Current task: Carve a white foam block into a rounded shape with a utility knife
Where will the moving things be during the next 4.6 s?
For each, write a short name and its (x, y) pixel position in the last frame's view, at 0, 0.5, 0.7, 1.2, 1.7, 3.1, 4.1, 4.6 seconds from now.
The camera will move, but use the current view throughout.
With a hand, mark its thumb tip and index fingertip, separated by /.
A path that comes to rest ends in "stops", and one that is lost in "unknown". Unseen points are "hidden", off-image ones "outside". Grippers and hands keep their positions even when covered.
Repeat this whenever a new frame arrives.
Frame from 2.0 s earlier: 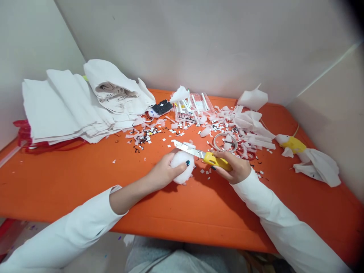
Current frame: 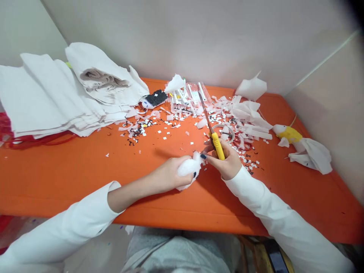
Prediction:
white foam piece: (189, 168) (186, 165) (187, 161) (193, 152) (193, 148) (174, 146) (181, 147) (178, 147)
yellow utility knife: (214, 137) (236, 123) (230, 127) (216, 134) (216, 134) (215, 138) (235, 124) (218, 137)
left hand: (193, 176)/(195, 171) (195, 169)/(193, 160) (193, 165)/(190, 155) (192, 162)/(190, 140) (187, 159)/(186, 136) (166, 129)/(183, 129) (171, 150)/(179, 135) (171, 153)/(174, 143)
right hand: (202, 155)/(206, 145) (220, 140)/(225, 134) (221, 143)/(224, 133) (209, 151)/(209, 142) (210, 151)/(208, 142) (219, 145)/(210, 145) (231, 136)/(234, 129) unknown

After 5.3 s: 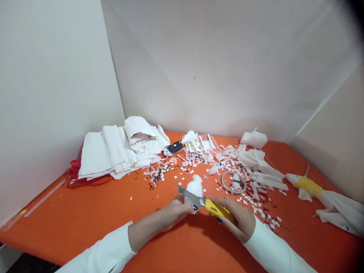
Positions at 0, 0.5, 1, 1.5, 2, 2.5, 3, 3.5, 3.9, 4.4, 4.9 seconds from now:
yellow utility knife: (209, 205) (208, 208) (213, 205) (210, 207) (210, 206) (210, 207) (212, 204) (217, 202) (215, 200) (210, 202) (216, 199)
left hand: (197, 210)/(196, 205) (198, 214)/(198, 203) (197, 210)/(194, 193) (200, 212)/(194, 196) (202, 217)/(196, 213) (200, 217)/(195, 208) (199, 218)/(195, 216) (198, 215)/(193, 211) (200, 215)/(196, 210) (197, 216)/(194, 212) (198, 218)/(194, 213)
right hand: (221, 217)/(213, 202) (222, 218)/(212, 204) (227, 215)/(217, 200) (224, 216)/(215, 202) (224, 217)/(215, 201) (225, 217)/(215, 202) (226, 216)/(217, 199) (227, 214)/(218, 199) stops

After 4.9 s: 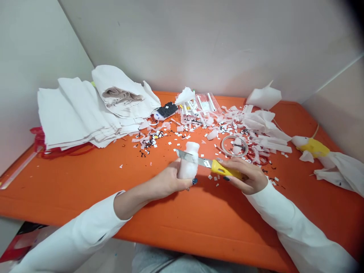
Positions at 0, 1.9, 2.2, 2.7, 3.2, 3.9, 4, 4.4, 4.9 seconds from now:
white foam piece: (189, 162) (187, 162) (180, 161) (195, 159) (186, 161) (188, 166) (188, 165) (188, 156) (190, 156)
yellow utility knife: (213, 165) (239, 144) (228, 153) (230, 145) (212, 165) (208, 174) (208, 173) (219, 158) (233, 149)
left hand: (193, 184)/(188, 179) (183, 165)/(195, 157) (181, 155)/(192, 156) (196, 170)/(191, 158) (185, 156)/(186, 155) (191, 160)/(190, 167) (188, 160)/(189, 168) (184, 153)/(185, 152) (185, 155)/(186, 151)
right hand: (225, 177)/(216, 164) (233, 159)/(235, 149) (229, 165)/(228, 155) (233, 163)/(230, 150) (221, 179)/(217, 164) (217, 186)/(211, 169) (218, 185)/(212, 168) (229, 172)/(218, 160) (244, 158)/(227, 155)

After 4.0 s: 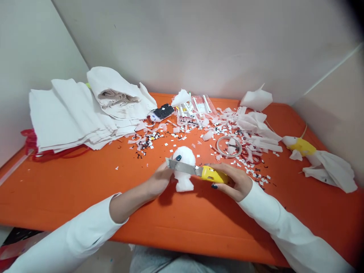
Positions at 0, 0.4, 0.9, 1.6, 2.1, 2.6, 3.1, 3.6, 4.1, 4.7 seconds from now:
white foam piece: (184, 165) (184, 156) (186, 156) (183, 161) (180, 163) (179, 166) (182, 161) (182, 162) (183, 159) (181, 158)
yellow utility knife: (204, 173) (214, 158) (227, 149) (217, 157) (221, 154) (222, 152) (211, 157) (206, 162) (212, 157) (206, 157)
left hand: (184, 160)/(185, 169) (180, 154)/(182, 153) (181, 156)/(182, 152) (187, 162)/(181, 151) (188, 162)/(186, 152) (178, 154)/(191, 160) (189, 169)/(188, 157) (191, 171)/(190, 158) (190, 171)/(188, 155) (184, 160)/(186, 162)
right hand: (213, 184)/(207, 168) (223, 171)/(213, 160) (237, 157)/(222, 155) (228, 167)/(217, 160) (231, 164)/(222, 154) (234, 160)/(222, 157) (225, 171)/(214, 157) (222, 173)/(210, 164) (227, 167)/(215, 157) (221, 166)/(209, 156)

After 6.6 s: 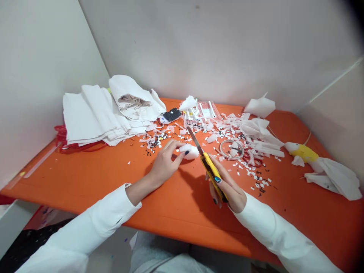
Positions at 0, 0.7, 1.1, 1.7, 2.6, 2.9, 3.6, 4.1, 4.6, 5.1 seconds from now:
white foam piece: (190, 152) (190, 152) (190, 153) (185, 149) (187, 152) (190, 154) (197, 165) (203, 175) (191, 157) (188, 152)
yellow utility knife: (206, 160) (202, 163) (202, 162) (199, 164) (199, 163) (200, 163) (220, 151) (216, 152) (219, 156) (215, 158)
left hand: (186, 153)/(186, 151) (186, 154)/(186, 150) (186, 154)/(184, 153) (181, 151)/(180, 150) (184, 154)/(183, 154) (186, 156)/(185, 157) (189, 155)/(190, 150) (206, 181)/(203, 168) (192, 156)/(192, 149) (190, 154)/(188, 146)
right hand: (217, 177)/(210, 156) (213, 183)/(206, 160) (212, 182)/(206, 161) (212, 185)/(205, 163) (212, 184)/(204, 163) (211, 184)/(204, 163) (217, 174)/(220, 153) (207, 174)/(217, 154) (227, 164)/(216, 158) (219, 170)/(216, 156)

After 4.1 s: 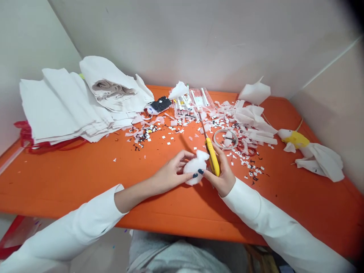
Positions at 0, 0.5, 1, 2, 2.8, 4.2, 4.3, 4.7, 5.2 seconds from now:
white foam piece: (195, 168) (182, 150) (178, 145) (178, 145) (176, 145) (170, 144) (169, 142) (175, 138) (175, 143)
yellow utility knife: (209, 143) (212, 148) (208, 150) (204, 152) (203, 153) (200, 155) (200, 153) (204, 150) (202, 153)
left hand: (199, 176)/(195, 161) (183, 150)/(183, 142) (180, 148)/(179, 139) (180, 146)/(178, 140) (178, 146)/(174, 143) (171, 144)/(169, 142) (172, 143)/(169, 140) (177, 138)/(173, 134) (176, 144)/(173, 142)
right hand: (200, 168)/(210, 145) (221, 157)/(209, 149) (212, 162)/(209, 148) (209, 165)/(206, 150) (208, 167)/(206, 151) (205, 168)/(203, 153) (205, 167)/(203, 150) (209, 165)/(207, 147) (208, 167)/(204, 151)

